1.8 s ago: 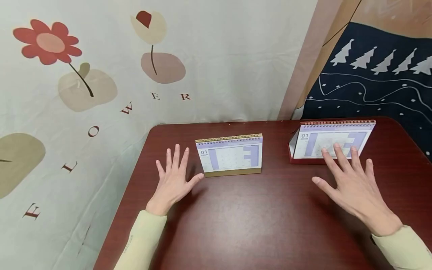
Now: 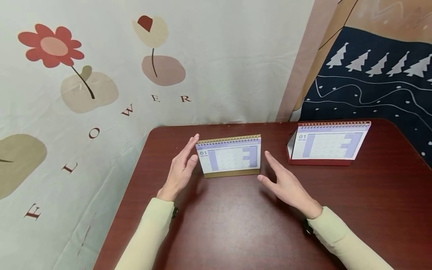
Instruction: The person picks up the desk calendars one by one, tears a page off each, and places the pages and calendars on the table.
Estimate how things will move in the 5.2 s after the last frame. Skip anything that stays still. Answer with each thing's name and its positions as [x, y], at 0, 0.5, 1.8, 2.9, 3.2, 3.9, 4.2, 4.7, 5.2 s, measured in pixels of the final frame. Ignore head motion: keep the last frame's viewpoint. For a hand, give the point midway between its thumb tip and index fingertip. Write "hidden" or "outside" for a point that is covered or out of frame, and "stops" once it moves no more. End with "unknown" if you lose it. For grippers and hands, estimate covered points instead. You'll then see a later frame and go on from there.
right hand: [256, 165] [257, 162] [255, 164] [256, 165] [257, 165] [255, 177] stops

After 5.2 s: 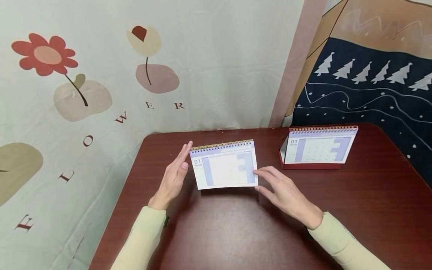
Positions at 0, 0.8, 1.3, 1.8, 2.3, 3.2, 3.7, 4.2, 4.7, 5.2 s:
January calendar page: [224, 167] [226, 167] [226, 168] [226, 161] [224, 161] [219, 156] [215, 151] [210, 145] [207, 141] [210, 138]
right hand: [249, 182] [256, 178] [257, 181] [256, 174] [253, 168] [239, 158] [232, 152] [215, 139] [198, 133] [198, 129]

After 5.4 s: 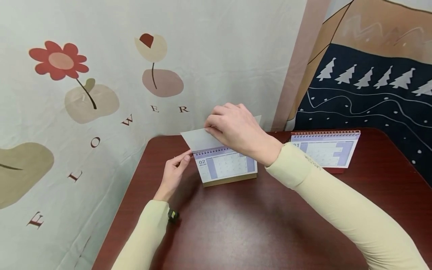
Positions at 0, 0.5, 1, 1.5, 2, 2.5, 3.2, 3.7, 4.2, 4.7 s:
January calendar page: [212, 140] [212, 139] [213, 139] [216, 138] [220, 139] [224, 139] [237, 132] [254, 135] [264, 134] [271, 131]
right hand: [200, 130] [200, 130] [202, 129] [208, 127] [215, 128] [220, 127] [240, 113] [269, 120] [281, 121] [289, 118]

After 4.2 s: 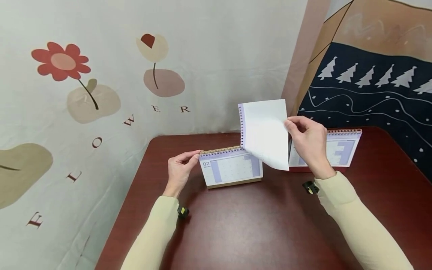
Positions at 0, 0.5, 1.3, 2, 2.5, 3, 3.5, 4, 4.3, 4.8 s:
January calendar page: [265, 133] [273, 130] [291, 125] [301, 124] [326, 118] [309, 148] [293, 189] [283, 214] [278, 220] [277, 222]
right hand: [282, 120] [291, 117] [311, 116] [322, 117] [348, 113] [331, 139] [309, 173] [294, 196] [288, 204] [286, 205]

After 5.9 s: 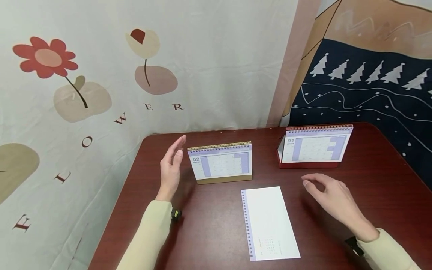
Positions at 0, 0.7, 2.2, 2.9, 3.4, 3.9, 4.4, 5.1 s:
left hand: [176, 144] [184, 146] [288, 135] [288, 134] stops
right hand: [299, 180] [324, 159] [348, 145] [338, 151] [339, 152] [344, 154] [339, 167] [341, 170]

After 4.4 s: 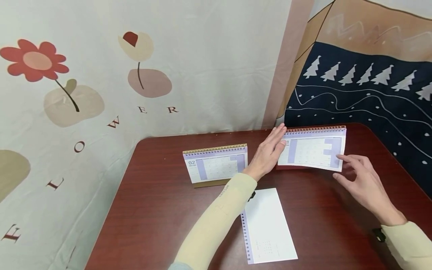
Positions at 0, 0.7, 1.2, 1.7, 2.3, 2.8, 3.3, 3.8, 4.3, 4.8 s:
January calendar page: [312, 150] [313, 150] [317, 152] [321, 145] [322, 142] [323, 134] [320, 135] [322, 132] [324, 126] [322, 126]
right hand: [333, 168] [335, 170] [349, 162] [367, 149] [368, 141] [368, 129] [362, 130] [359, 127] [355, 123] [350, 122]

